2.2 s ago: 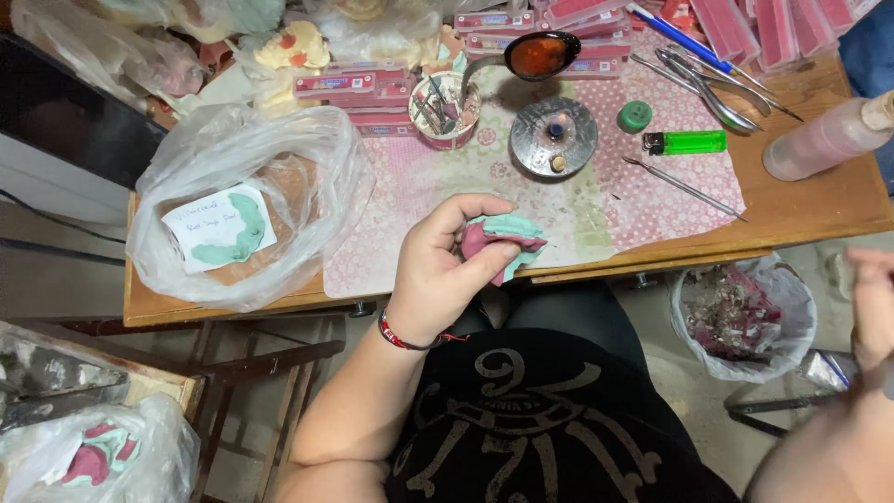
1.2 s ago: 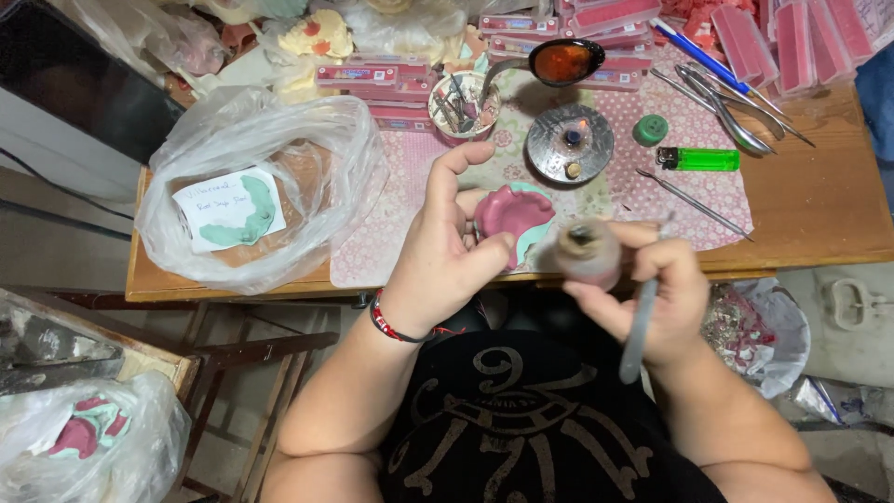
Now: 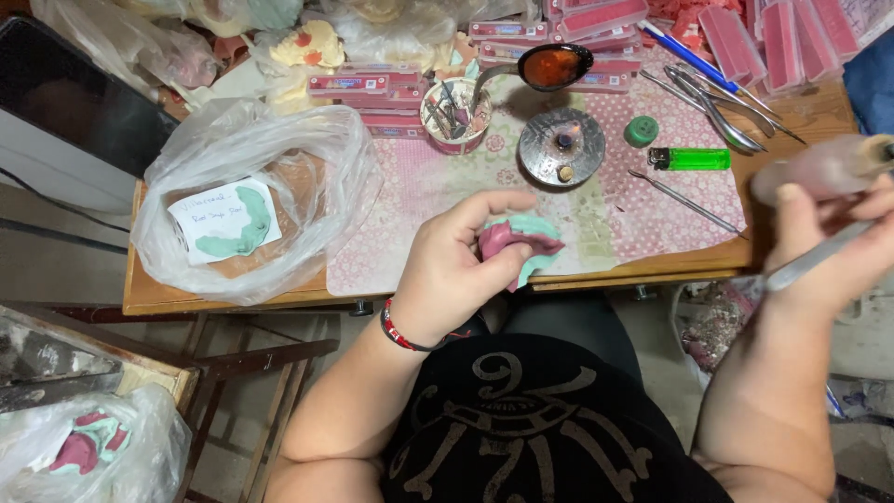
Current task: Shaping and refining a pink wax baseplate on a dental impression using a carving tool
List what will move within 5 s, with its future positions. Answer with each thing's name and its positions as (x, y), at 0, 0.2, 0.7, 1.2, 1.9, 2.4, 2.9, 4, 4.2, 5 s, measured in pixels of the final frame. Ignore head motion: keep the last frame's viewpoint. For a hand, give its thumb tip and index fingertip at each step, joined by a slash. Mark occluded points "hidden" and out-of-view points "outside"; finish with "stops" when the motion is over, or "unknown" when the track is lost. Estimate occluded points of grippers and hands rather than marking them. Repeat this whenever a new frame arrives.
green dental cast with pink wax baseplate: (521, 243) (528, 246) (532, 247) (529, 244) (529, 248) (513, 243) (503, 242) (513, 254) stops
flat-handled metal carving knife: (821, 253) (850, 232) (815, 323) (652, 334) (640, 346) (597, 342) (592, 335) (596, 353) (591, 353) (607, 347)
left hand: (520, 252)/(533, 207) (532, 255)/(541, 226) (539, 251)/(535, 220) (513, 259)/(533, 222) (538, 252)/(534, 225) (513, 256)/(519, 222) (506, 252)/(508, 220) (523, 263)/(526, 228) stops
right hand: (791, 188)/(851, 214) (819, 181)/(878, 195) (816, 259)/(769, 226) (602, 302)/(604, 290) (574, 312)/(578, 299) (533, 289)/(551, 291) (532, 287)/(542, 287) (534, 277)/(546, 299) (531, 276)/(542, 299) (537, 285)/(554, 305)

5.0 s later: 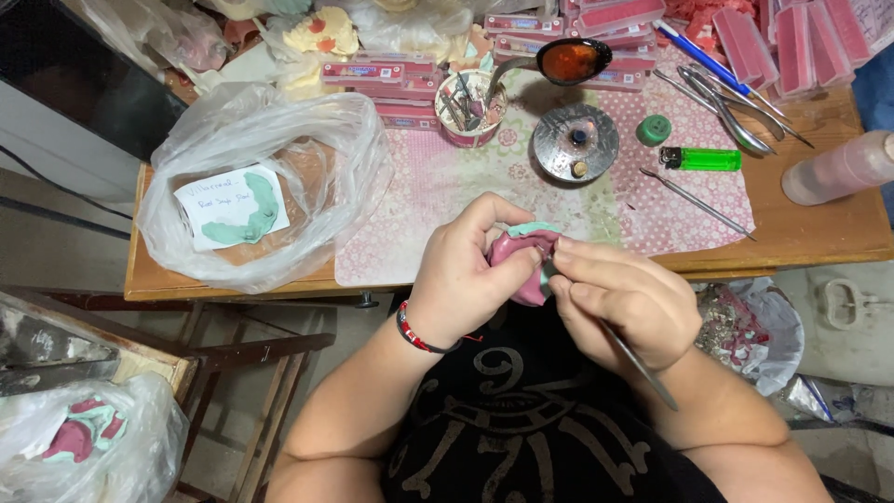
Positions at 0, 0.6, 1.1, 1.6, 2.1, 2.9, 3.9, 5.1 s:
green dental cast with pink wax baseplate: (524, 251) (524, 249) (522, 252) (524, 255) (519, 249) (513, 261) (501, 295) (532, 274)
flat-handled metal carving knife: (619, 342) (608, 351) (611, 336) (642, 322) (598, 339) (620, 329) (639, 294) (788, 308)
left hand: (533, 256)/(531, 223) (536, 260)/(532, 227) (527, 257)/(523, 227) (526, 252)/(520, 226) (533, 253)/(520, 226) (519, 257)/(512, 231) (512, 294)/(530, 265) (543, 268)/(546, 252)
right hand: (549, 279)/(567, 300) (546, 276)/(556, 296) (554, 275)/(565, 294) (569, 272)/(588, 283) (542, 268)/(554, 289) (551, 273)/(565, 294) (573, 310)/(594, 303) (736, 232)/(802, 248)

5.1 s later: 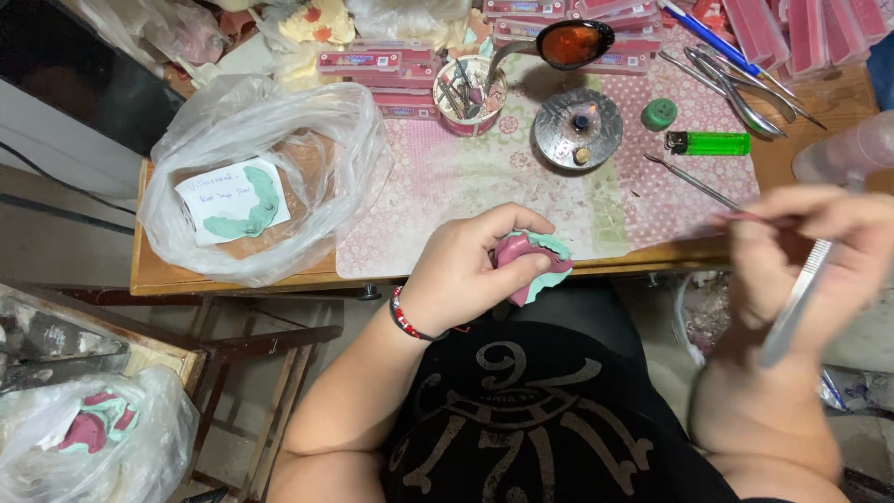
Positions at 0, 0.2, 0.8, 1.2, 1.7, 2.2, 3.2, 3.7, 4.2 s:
green dental cast with pink wax baseplate: (534, 263) (535, 260) (534, 253) (517, 227) (523, 235) (519, 215) (528, 216) (534, 230) (534, 242)
flat-handled metal carving knife: (799, 293) (858, 333) outside (863, 211) (759, 283) (642, 309) (830, 242) (870, 248) (685, 280)
translucent alcohol torch bottle: (847, 152) (847, 152) (847, 152) (849, 150) (743, 203) (588, 254) (841, 159) (847, 153) (847, 153)
left hand: (544, 257)/(547, 239) (549, 255)/(549, 236) (549, 255)/(550, 239) (523, 245)/(517, 198) (534, 226)/(532, 191) (527, 210)/(489, 178) (527, 221)/(525, 192) (524, 230)/(536, 205) (520, 244)/(538, 222)
right hand: (745, 215)/(814, 231) (822, 277)/(861, 288) outside (825, 159)/(872, 137) (708, 236)/(797, 228) (566, 293)/(640, 274) (790, 178)/(870, 196) (879, 177)/outside (615, 265)/(618, 242)

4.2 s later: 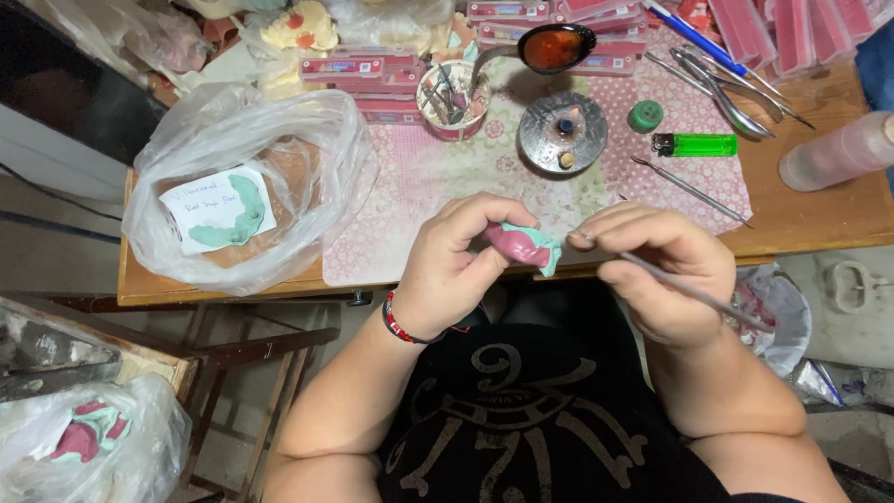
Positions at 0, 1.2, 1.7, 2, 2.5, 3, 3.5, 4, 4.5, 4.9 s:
green dental cast with pink wax baseplate: (524, 246) (516, 258) (509, 259) (509, 260) (508, 258) (503, 259) (505, 252) (500, 226) (498, 206) (496, 200)
flat-handled metal carving knife: (673, 284) (646, 301) (639, 309) (646, 314) (644, 323) (634, 323) (677, 267) (862, 204) (646, 314) (627, 303)
translucent alcohol torch bottle: (840, 152) (840, 152) (840, 152) (840, 152) (840, 152) (840, 152) (840, 152) (859, 149) (589, 250) (564, 252)
left hand: (510, 248)/(528, 226) (506, 256)/(525, 237) (513, 244)/(513, 237) (519, 247)/(511, 240) (513, 241)/(507, 237) (497, 240)/(501, 240) (504, 243)/(506, 232) (512, 226)/(500, 212) (504, 203)/(495, 199) (507, 197)/(488, 189)
right hand: (604, 269)/(607, 245) (567, 298)/(603, 289) (564, 293)/(595, 299) (569, 299)/(597, 297) (578, 304)/(607, 302) (563, 291)/(594, 302) (647, 295)/(669, 275) (821, 151)/(892, 171) (570, 295)/(640, 269) (544, 288)/(615, 278)

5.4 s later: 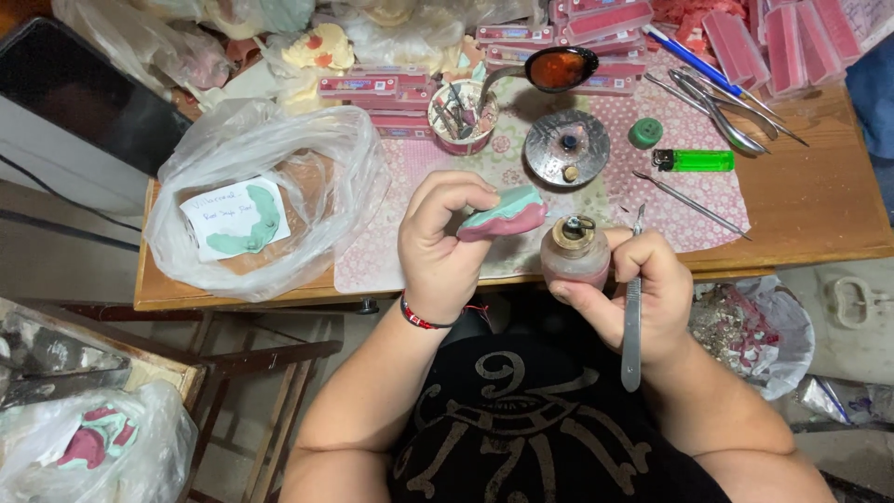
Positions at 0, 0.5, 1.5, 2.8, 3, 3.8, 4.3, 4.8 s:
green dental cast with pink wax baseplate: (503, 214) (520, 224) (528, 249) (526, 258) (524, 255) (522, 253) (520, 255) (529, 268)
flat-handled metal carving knife: (633, 307) (823, 249) (668, 290) (649, 299) (646, 303) (653, 326) (646, 340) (677, 299)
translucent alcohol torch bottle: (574, 254) (812, 168) (832, 167) stops
left hand: (514, 207)/(496, 202) (525, 227)/(520, 203) (497, 249)/(536, 229) (511, 248)/(539, 240) (523, 252)/(539, 236) (530, 244)/(528, 236) (526, 248)/(518, 238) (540, 265)/(527, 246)
right hand: (557, 282)/(625, 285) (766, 192)/(852, 200) (604, 284)/(596, 261) (559, 276)/(587, 286) (566, 275)/(592, 286) (572, 285)/(595, 298) (566, 294)/(587, 305) (599, 273)/(603, 260)

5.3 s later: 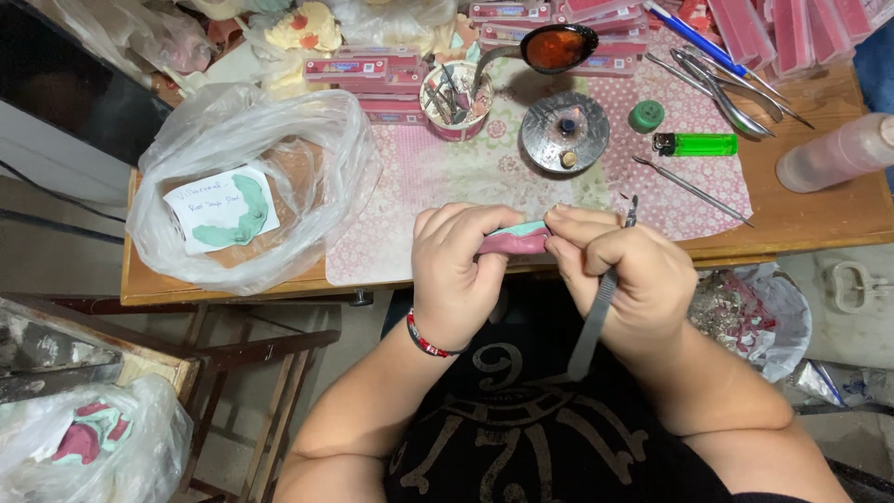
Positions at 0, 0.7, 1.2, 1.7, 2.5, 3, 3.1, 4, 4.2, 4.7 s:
green dental cast with pink wax baseplate: (514, 239) (515, 242) (527, 245) (513, 250) (542, 263) (555, 265) (555, 264) (557, 267) (578, 269) (584, 268)
flat-handled metal carving knife: (602, 296) (591, 287) (647, 240) (804, 313) (642, 321) (629, 317) (628, 315) (839, 322) (818, 360) (688, 329)
left hand: (496, 240)/(518, 219) (508, 239)/(528, 228) (498, 236)/(532, 236) (527, 250)/(506, 233) (551, 274)/(552, 248) (578, 269)/(562, 250) (578, 267)/(564, 251) (568, 265)/(540, 253) (587, 264)/(565, 256) (562, 260)/(571, 267)
right hand: (554, 236)/(587, 278) (552, 232)/(581, 273) (616, 185)/(657, 203) (792, 272)/(817, 285) (586, 286)/(621, 315) (597, 269)/(616, 311) (598, 268)/(618, 311) (864, 291)/(876, 298) (833, 268)/(857, 316) (596, 312)/(665, 271)

